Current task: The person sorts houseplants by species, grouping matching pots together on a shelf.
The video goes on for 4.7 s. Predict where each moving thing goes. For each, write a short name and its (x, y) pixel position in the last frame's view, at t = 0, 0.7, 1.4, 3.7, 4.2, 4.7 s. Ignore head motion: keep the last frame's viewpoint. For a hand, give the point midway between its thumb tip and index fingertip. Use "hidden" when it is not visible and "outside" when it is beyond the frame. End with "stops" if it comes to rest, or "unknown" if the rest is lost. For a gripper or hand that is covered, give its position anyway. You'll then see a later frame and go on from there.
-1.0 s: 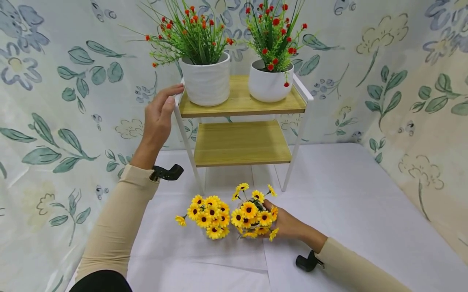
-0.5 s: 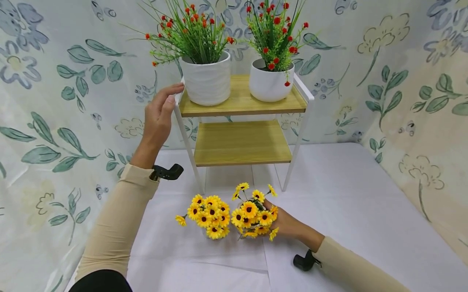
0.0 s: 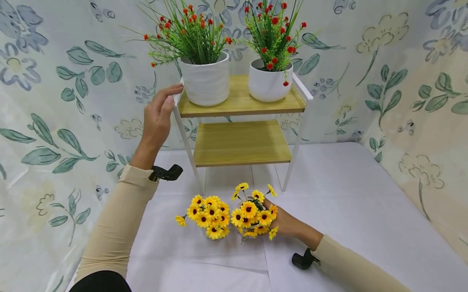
white pot of orange-yellow sunflowers: (254, 217) (253, 218) (259, 217) (275, 168) (271, 158) (270, 147)
right hand: (259, 214) (258, 214) (262, 211) (275, 170) (270, 158) (269, 149)

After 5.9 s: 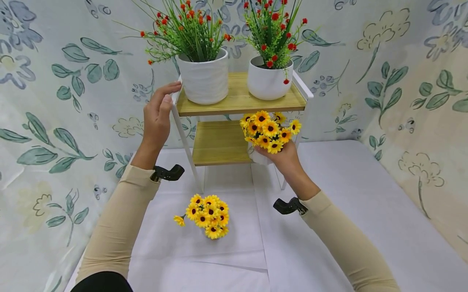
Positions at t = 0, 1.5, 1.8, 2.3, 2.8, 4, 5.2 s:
right hand: (266, 136) (267, 134) (271, 140) (275, 155) (268, 175) (226, 214) (215, 214)

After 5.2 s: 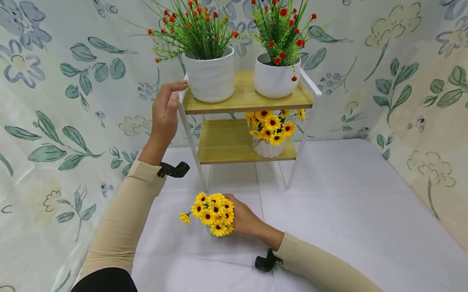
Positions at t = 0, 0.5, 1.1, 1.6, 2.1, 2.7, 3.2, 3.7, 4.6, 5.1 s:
white pot of compact yellow sunflowers: (214, 215) (215, 214) (220, 207) (224, 199) (225, 188) (225, 172) (224, 154) (219, 142) (218, 136) (218, 134)
right hand: (221, 213) (222, 211) (226, 205) (229, 197) (232, 185) (234, 171) (232, 157) (225, 144) (224, 132) (224, 130)

